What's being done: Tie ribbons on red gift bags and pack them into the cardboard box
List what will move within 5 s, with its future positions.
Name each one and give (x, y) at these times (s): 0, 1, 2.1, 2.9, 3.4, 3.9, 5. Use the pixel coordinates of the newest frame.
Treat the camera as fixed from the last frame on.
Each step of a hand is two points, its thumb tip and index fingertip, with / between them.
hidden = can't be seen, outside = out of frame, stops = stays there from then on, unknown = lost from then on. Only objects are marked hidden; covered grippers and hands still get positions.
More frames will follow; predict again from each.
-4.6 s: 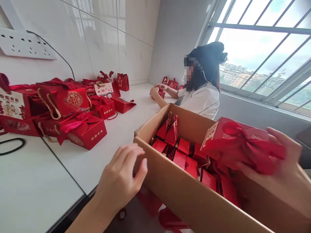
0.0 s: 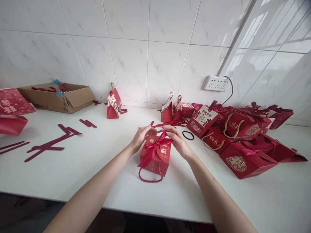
red gift box with bow and red cord handle: (155, 155) (159, 157) (153, 154) (156, 158) (158, 163) (159, 166) (153, 162)
left hand: (153, 125)/(157, 134) (151, 146)/(150, 145) (149, 131)/(150, 130) (151, 143)/(149, 138) (148, 147)/(149, 146) (155, 141)/(151, 143) (156, 134)/(152, 133)
right hand: (165, 134)/(162, 132) (166, 132)/(165, 137) (162, 139)/(169, 144) (172, 142)/(175, 145) (173, 141)/(176, 146) (176, 142)/(178, 148) (171, 145)/(175, 152)

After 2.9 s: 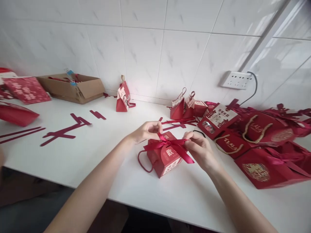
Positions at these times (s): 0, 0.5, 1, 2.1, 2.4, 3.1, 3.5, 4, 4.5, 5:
red gift box with bow and red cord handle: (164, 155) (167, 160) (170, 164) (163, 159) (163, 149) (166, 148) (167, 148) (168, 148) (171, 148) (171, 147)
left hand: (162, 139)/(159, 134) (159, 144)/(159, 143) (167, 137)/(161, 140) (168, 131)/(162, 129) (168, 125)/(162, 125) (167, 124)/(162, 124) (164, 121)/(159, 122) (169, 138)/(166, 136) (173, 137)/(168, 141) (171, 146)/(161, 154)
right hand: (185, 141)/(187, 144) (186, 140)/(189, 145) (190, 141)/(191, 148) (184, 144)/(187, 151) (181, 152)/(180, 151) (182, 138)/(183, 145) (183, 137)/(186, 144) (185, 135)/(191, 145) (186, 133)/(191, 144) (186, 132)/(191, 142)

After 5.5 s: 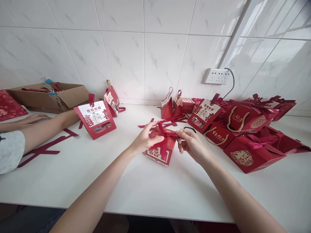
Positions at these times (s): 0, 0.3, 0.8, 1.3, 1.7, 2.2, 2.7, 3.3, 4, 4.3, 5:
red gift box with bow and red cord handle: (161, 146) (165, 145) (167, 138) (164, 138) (165, 137) (165, 136) (164, 139) (163, 140) (164, 140) (164, 139) (167, 145)
left hand: (165, 136)/(162, 123) (168, 154)/(168, 127) (172, 156)/(163, 122) (160, 129)/(157, 131) (157, 131)/(154, 139) (158, 131)/(158, 134) (156, 133)/(159, 130) (157, 130)/(155, 133) (150, 132)/(152, 134) (149, 131)/(152, 131) (155, 136)/(156, 136)
right hand: (175, 130)/(180, 139) (176, 130)/(181, 139) (174, 129)/(180, 135) (169, 137)/(175, 140) (174, 130)/(179, 137) (175, 131)/(180, 137) (172, 136)/(177, 140) (172, 135)/(178, 139) (172, 136)/(179, 140) (172, 138)/(180, 142) (177, 132)/(184, 139)

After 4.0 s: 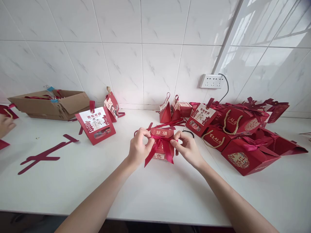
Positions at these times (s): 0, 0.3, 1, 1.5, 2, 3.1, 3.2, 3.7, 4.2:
red gift box with bow and red cord handle: (162, 144) (162, 143) (165, 149) (169, 156) (169, 156) (162, 149) (162, 149) (161, 148) (158, 138)
left hand: (149, 136)/(150, 138) (148, 135)/(150, 136) (153, 141)/(155, 141) (161, 137)/(154, 142) (158, 141)/(157, 139) (162, 135)/(159, 134) (164, 138)/(160, 134) (163, 139)/(160, 133) (159, 144)/(154, 129)
right hand: (170, 140)/(176, 144) (170, 142)/(177, 146) (174, 136)/(181, 143) (176, 136)/(184, 142) (176, 135)/(183, 142) (171, 137)/(172, 133) (170, 138)/(172, 133) (169, 140)/(172, 133) (167, 144)/(171, 138)

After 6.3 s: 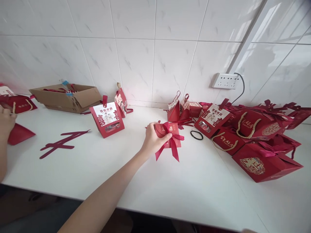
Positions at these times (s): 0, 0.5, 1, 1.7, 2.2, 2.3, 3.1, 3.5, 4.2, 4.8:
red gift box with bow and red cord handle: (168, 135) (168, 135) (167, 134) (170, 136) (172, 136) (172, 136) (175, 139) stops
left hand: (170, 133)/(159, 126) (170, 134)/(160, 126) (170, 133)/(159, 125) (164, 128)/(163, 129) (163, 131)/(162, 133) (164, 131)/(163, 133) (169, 134)/(160, 140) (167, 131)/(161, 140) (165, 131)/(160, 140) (165, 132)/(158, 141)

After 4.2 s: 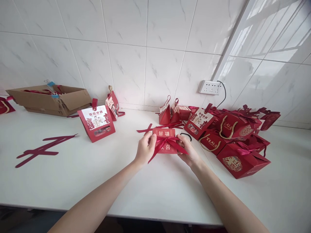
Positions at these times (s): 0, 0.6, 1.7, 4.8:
left hand: (155, 135)/(150, 143) (155, 135)/(148, 144) (157, 135)/(149, 143) (164, 139)/(152, 131)
right hand: (177, 134)/(183, 145) (179, 131)/(177, 144) (174, 137)/(179, 144) (177, 146)/(179, 155)

